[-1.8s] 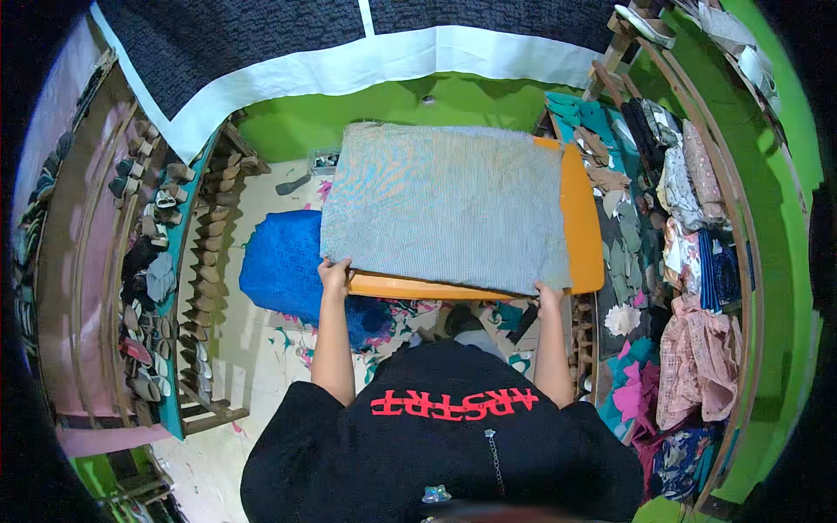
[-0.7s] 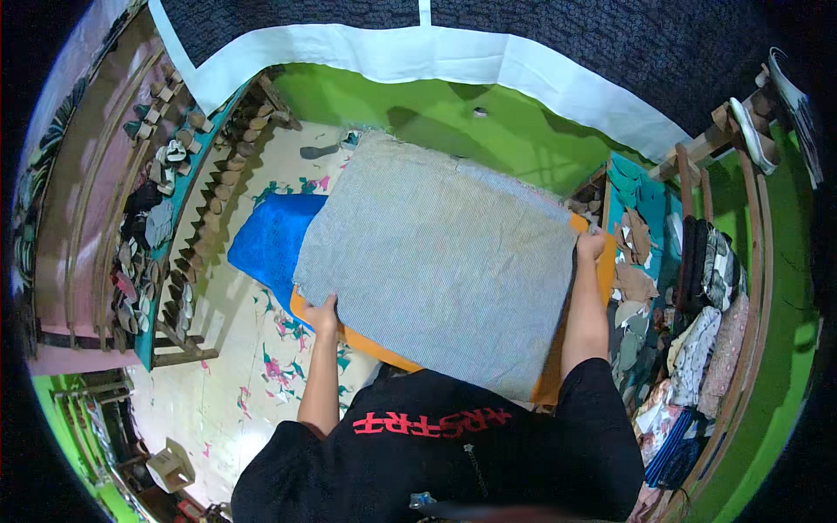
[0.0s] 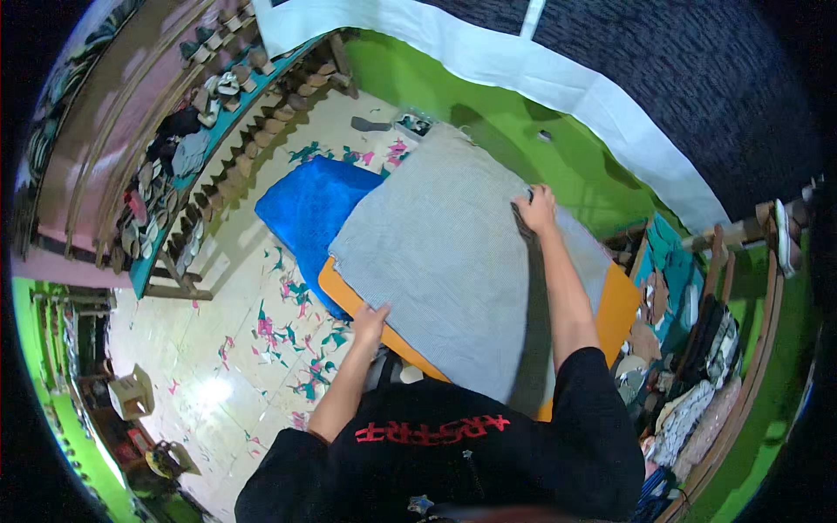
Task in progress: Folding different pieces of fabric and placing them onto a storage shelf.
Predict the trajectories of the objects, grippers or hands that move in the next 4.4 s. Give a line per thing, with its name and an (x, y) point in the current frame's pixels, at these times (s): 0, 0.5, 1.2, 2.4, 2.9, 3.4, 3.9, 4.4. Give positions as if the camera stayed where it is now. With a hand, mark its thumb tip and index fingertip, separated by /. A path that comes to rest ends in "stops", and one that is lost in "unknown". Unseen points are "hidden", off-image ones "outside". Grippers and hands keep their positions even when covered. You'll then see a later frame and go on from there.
grey striped fabric: (458, 264) (449, 264) (468, 269) (512, 306) (514, 315) (511, 320) (483, 307) (496, 267)
left hand: (390, 308)/(383, 298) (363, 281)/(366, 271) (367, 260)/(378, 251) (426, 313)/(420, 298) (413, 317)/(425, 305) (417, 309)/(424, 307) (398, 295)/(402, 289) (440, 209)/(434, 203)
right hand: (518, 199)/(535, 185) (479, 172)/(490, 155) (509, 169)/(507, 150) (608, 305)/(618, 302) (502, 373)/(537, 360) (471, 394)/(486, 381) (489, 390)/(497, 387) (551, 255)/(567, 242)

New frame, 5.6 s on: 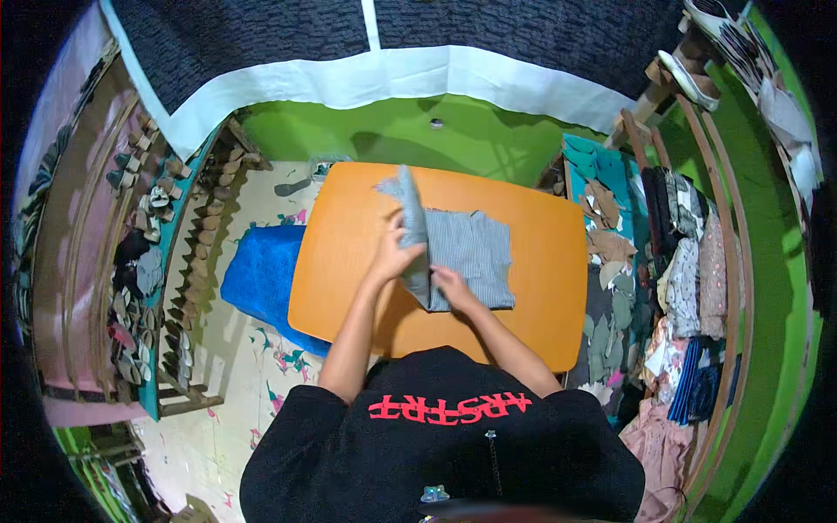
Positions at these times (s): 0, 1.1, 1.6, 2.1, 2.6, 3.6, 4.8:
grey striped fabric: (451, 255) (466, 260) (469, 252) (461, 255) (441, 296) (463, 296) (662, 175)
left hand: (421, 249)/(416, 232) (443, 273)/(453, 271) (419, 271)/(442, 251) (421, 243)/(430, 230) (395, 300)/(404, 294) (462, 260)/(469, 266) (661, 165)/(652, 151)
right hand: (431, 282)/(432, 264) (471, 310)/(470, 282) (505, 274)/(499, 269) (498, 271)/(496, 261) (467, 315)/(469, 309) (471, 317)/(480, 291) (683, 192)/(677, 191)

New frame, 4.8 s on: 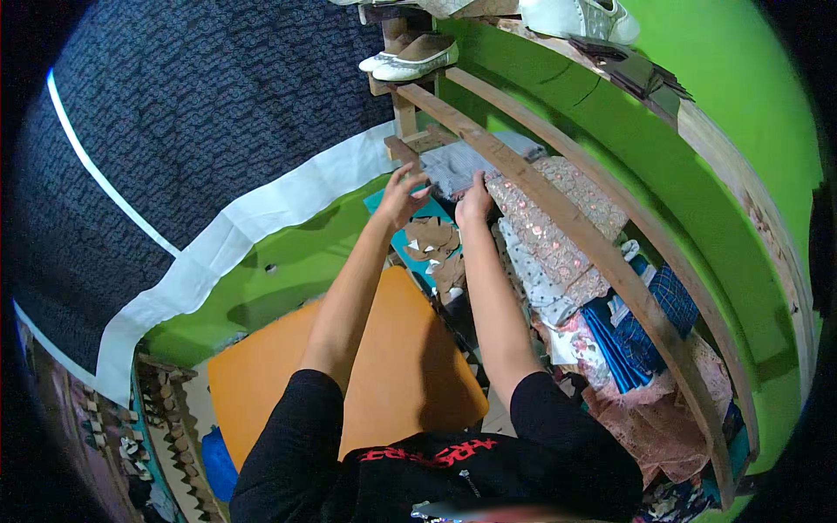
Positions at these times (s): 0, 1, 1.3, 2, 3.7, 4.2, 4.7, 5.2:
blue lace fabric: (217, 460) (217, 460) (217, 460) (242, 489) (235, 500) (209, 493) (185, 486) (190, 469)
left hand: (421, 176)/(413, 167) (396, 269)/(402, 269) (326, 388)/(333, 387) (271, 501)/(274, 496) (179, 493)/(185, 492) (118, 479)/(125, 477) unknown
right hand: (477, 170)/(477, 170) (408, 298)/(422, 281) (364, 398)/(357, 385) (279, 496)/(265, 490) (258, 481)/(259, 475) (249, 500)/(228, 465) (215, 492)/(193, 468) (186, 454)/(171, 431)

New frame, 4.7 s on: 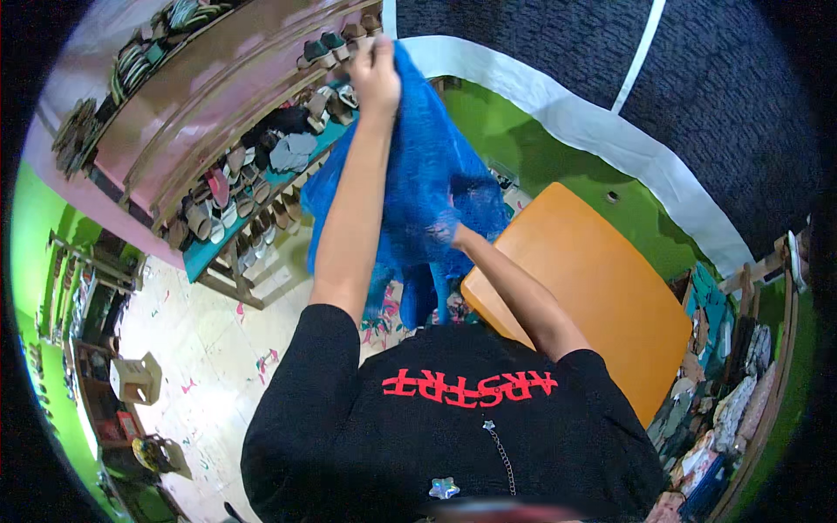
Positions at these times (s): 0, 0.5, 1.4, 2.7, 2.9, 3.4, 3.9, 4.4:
blue lace fabric: (416, 190) (438, 192) (598, 89) (632, 299) (631, 313) (632, 331) (643, 330) (616, 321)
left hand: (383, 38)/(392, 46) (509, 67)/(504, 79) (662, 114)/(640, 94) (571, 340)/(561, 314) (580, 346)/(573, 331) (552, 319)/(565, 308) (552, 292)/(572, 284) (530, 308)/(547, 300)
right hand: (421, 228)/(440, 194) (443, 180)/(459, 153) (644, 85)/(648, 78) (638, 346)/(648, 337) (634, 380)/(642, 371) (622, 392)/(629, 384) (718, 409)/(724, 404) (629, 385)/(648, 369)

